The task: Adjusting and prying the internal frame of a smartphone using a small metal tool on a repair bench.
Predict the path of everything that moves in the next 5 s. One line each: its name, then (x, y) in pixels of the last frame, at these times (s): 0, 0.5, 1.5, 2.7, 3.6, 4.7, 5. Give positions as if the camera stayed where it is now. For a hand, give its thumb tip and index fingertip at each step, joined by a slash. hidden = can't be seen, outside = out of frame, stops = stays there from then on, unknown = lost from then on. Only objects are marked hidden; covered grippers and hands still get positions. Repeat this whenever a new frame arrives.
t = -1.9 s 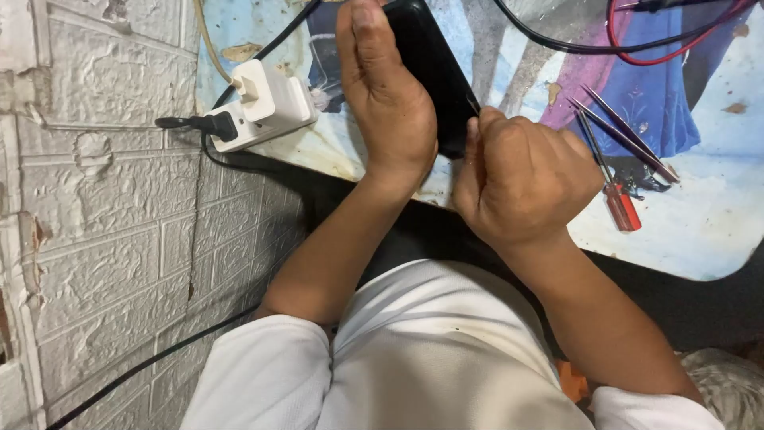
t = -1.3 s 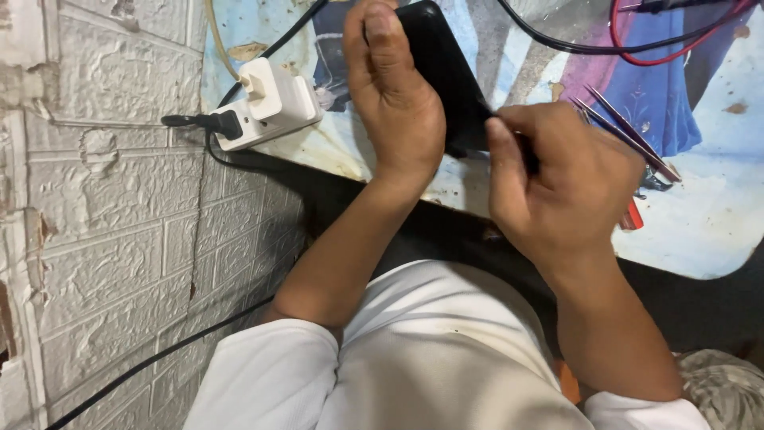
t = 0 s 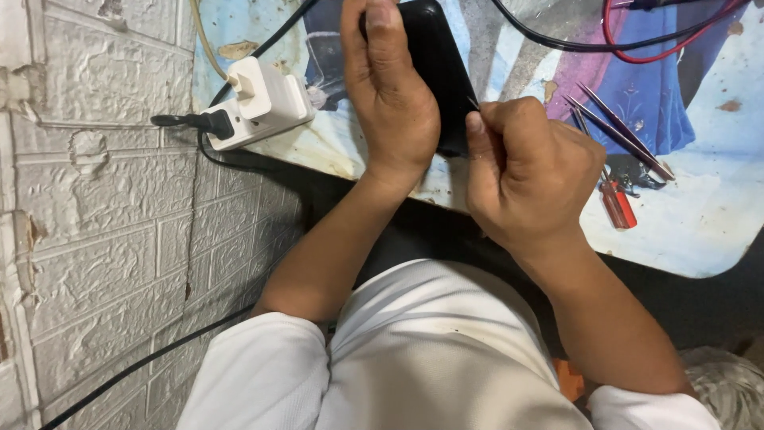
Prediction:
small metal pry tool with black handle: (480, 112) (476, 115) (481, 117) (471, 102) (472, 95) (477, 86) (479, 99)
left hand: (376, 10)/outside (367, 11)/outside (359, 19)/(401, 32) (373, 22)/outside (362, 18)/(404, 41) (362, 24)/(399, 35) (358, 19)/(397, 42)
right hand: (481, 114)/(488, 129) (477, 115)/(490, 127) (485, 122)/(488, 123) (485, 93)/(516, 128) (486, 102)/(479, 98) (479, 92)/(488, 75) (484, 102)/(498, 111)

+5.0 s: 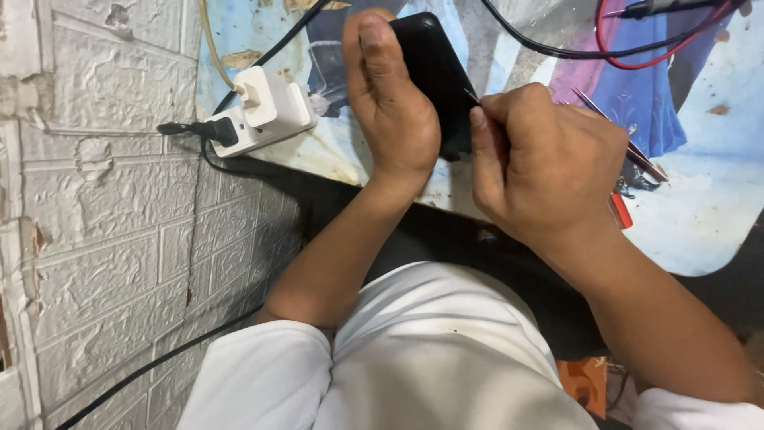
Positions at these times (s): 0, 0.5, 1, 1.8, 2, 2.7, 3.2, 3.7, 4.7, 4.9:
black smartphone: (438, 84) (444, 92) (458, 89) (442, 79) (443, 79) (443, 80) (445, 80) (437, 83) (429, 84) (445, 80)
small metal pry tool with black handle: (480, 105) (476, 112) (498, 108) (507, 163) (513, 171) (513, 172) (513, 170) (487, 152) (499, 151) (524, 141)
left hand: (365, 29)/(401, 50) (382, 30)/(417, 51) (400, 24)/(430, 25) (368, 21)/outside (370, 21)/outside (369, 25)/outside (369, 23)/outside (366, 31)/(354, 4) (351, 34)/outside (401, 28)/outside
right hand: (485, 107)/(499, 117) (484, 115)/(500, 122) (497, 107)/(514, 109) (500, 157)/(502, 156) (506, 156)/(508, 160) (505, 159)/(507, 163) (506, 154)/(508, 161) (494, 148)/(510, 166) (490, 145)/(504, 159) (518, 132)/(522, 145)

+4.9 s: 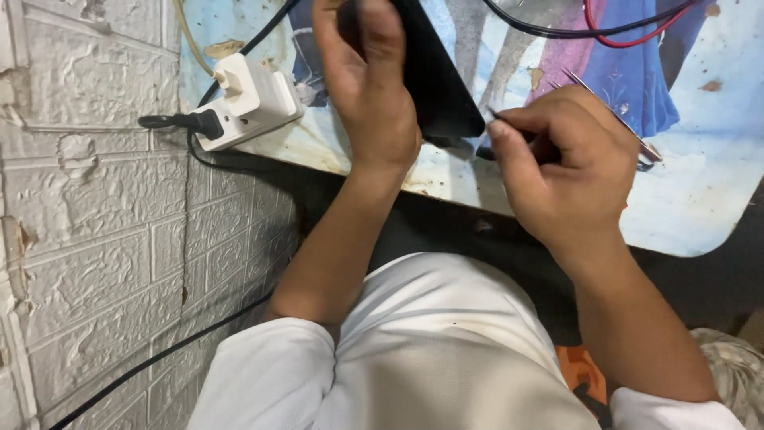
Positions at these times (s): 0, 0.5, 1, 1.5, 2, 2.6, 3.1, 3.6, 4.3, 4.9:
black smartphone: (425, 64) (416, 77) (415, 73) (408, 69) (414, 71) (419, 71) (400, 67) (405, 71) (401, 63) (399, 68)
small metal pry tool with black handle: (507, 125) (510, 175) (500, 161) (503, 152) (476, 137) (503, 152) (494, 153) (460, 146) (486, 138) (486, 146)
left hand: (375, 11)/outside (394, 4)/outside (393, 8)/outside (383, 14)/(352, 2) (381, 8)/(367, 11) (381, 9)/outside (342, 11)/(350, 22) (323, 10)/(392, 39) (307, 16)/(374, 35) (302, 35)/(376, 48)
right hand: (502, 116)/(506, 130) (500, 162)/(503, 163) (501, 160)/(504, 161) (487, 141)/(493, 147) (483, 130)/(504, 157) (490, 139)/(495, 147) (488, 146)/(493, 155) (464, 143)/(487, 164) (483, 133)/(494, 146) (484, 135)/(491, 152)

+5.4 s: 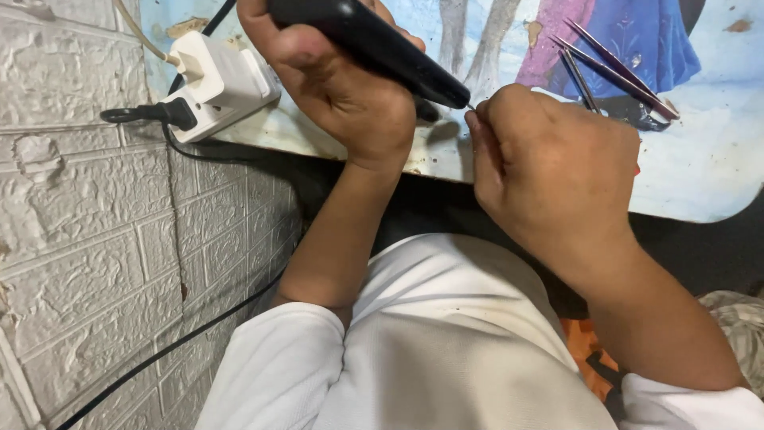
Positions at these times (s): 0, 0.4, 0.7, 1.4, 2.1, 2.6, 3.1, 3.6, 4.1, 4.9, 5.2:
black smartphone: (376, 45) (422, 45) (398, 46) (416, 49) (452, 46) (491, 51) (514, 58) (516, 35) (466, 28) (447, 42) (444, 44)
small metal pry tool with black handle: (474, 111) (474, 109) (456, 121) (467, 130) (554, 69) (590, 78) (603, 70) (581, 38) (603, 82) (479, 39) (479, 49)
left hand: (288, 53)/outside (348, 12)/outside outside/(345, 2) (334, 7)/(361, 6) (382, 40)/(379, 30) (487, 133)/(453, 25) (546, 93)/(552, 8) (535, 80)/outside outside outside outside
right hand: (480, 117)/(507, 137) (476, 117)/(497, 127) (492, 127)/(490, 133) (447, 127)/(477, 132) (525, 56)/(552, 62) (566, 74)/(594, 65) (584, 72)/(603, 52) (602, 44)/(586, 37) (597, 95)/(591, 65) (494, 57)/(489, 56) (486, 66)/(505, 82)

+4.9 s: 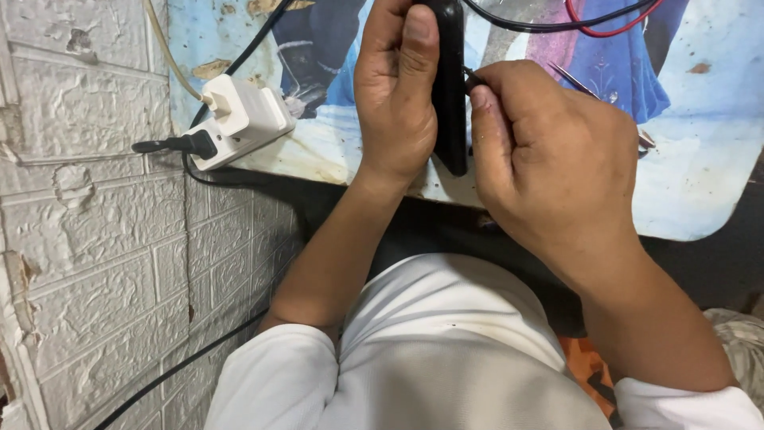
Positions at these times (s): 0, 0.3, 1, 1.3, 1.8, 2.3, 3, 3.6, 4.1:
black smartphone: (449, 84) (447, 85) (423, 94) (428, 93) (440, 95) (420, 84) (458, 101) (453, 99) (437, 98)
small metal pry tool with black handle: (476, 80) (477, 88) (473, 155) (457, 135) (462, 134) (552, 176) (507, 194) (499, 183) (485, 172)
left hand: (417, 18)/(443, 3) (462, 44)/(443, 4) (392, 20)/(409, 35) (406, 15)/(411, 36) (439, 30)/(414, 56) outside/(409, 23) (415, 7)/(452, 37) (404, 6)/(441, 34) (375, 25)/(405, 35)
right hand: (490, 95)/(485, 94) (483, 103)/(500, 116) (486, 172)/(480, 157) (469, 152)/(468, 142) (491, 164)/(500, 173) (554, 187)/(551, 181) (524, 207)/(513, 202) (513, 193)/(503, 177) (497, 190)/(495, 172)

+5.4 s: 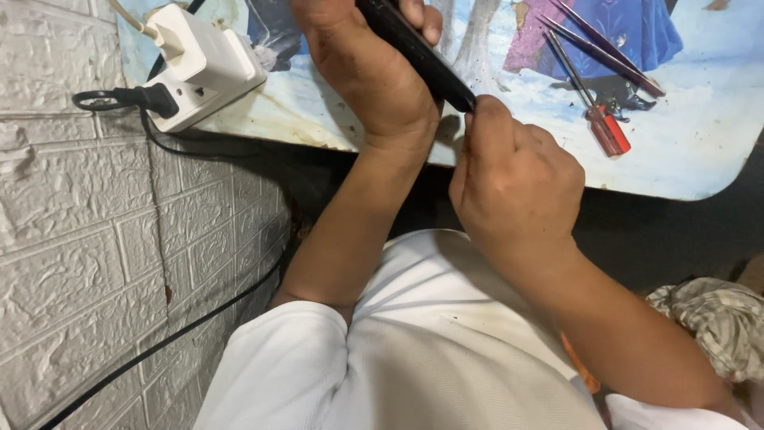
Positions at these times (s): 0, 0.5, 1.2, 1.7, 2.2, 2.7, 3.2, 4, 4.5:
black smartphone: (406, 42) (394, 36) (395, 38) (399, 33) (397, 34) (399, 46) (403, 40) outside (439, 35)
small metal pry tool with black handle: hidden hidden (467, 117) (456, 109) (448, 112) (445, 122) (450, 122) (602, 121) (484, 139)
right hand: (479, 123)/(483, 117) (485, 124)/(487, 89) (481, 123)/(473, 110) (472, 108)/(468, 92) (464, 109)/(459, 93) (461, 122)/(456, 103) (465, 125)/(464, 101) (608, 136)/(612, 107) (507, 141)/(510, 134)

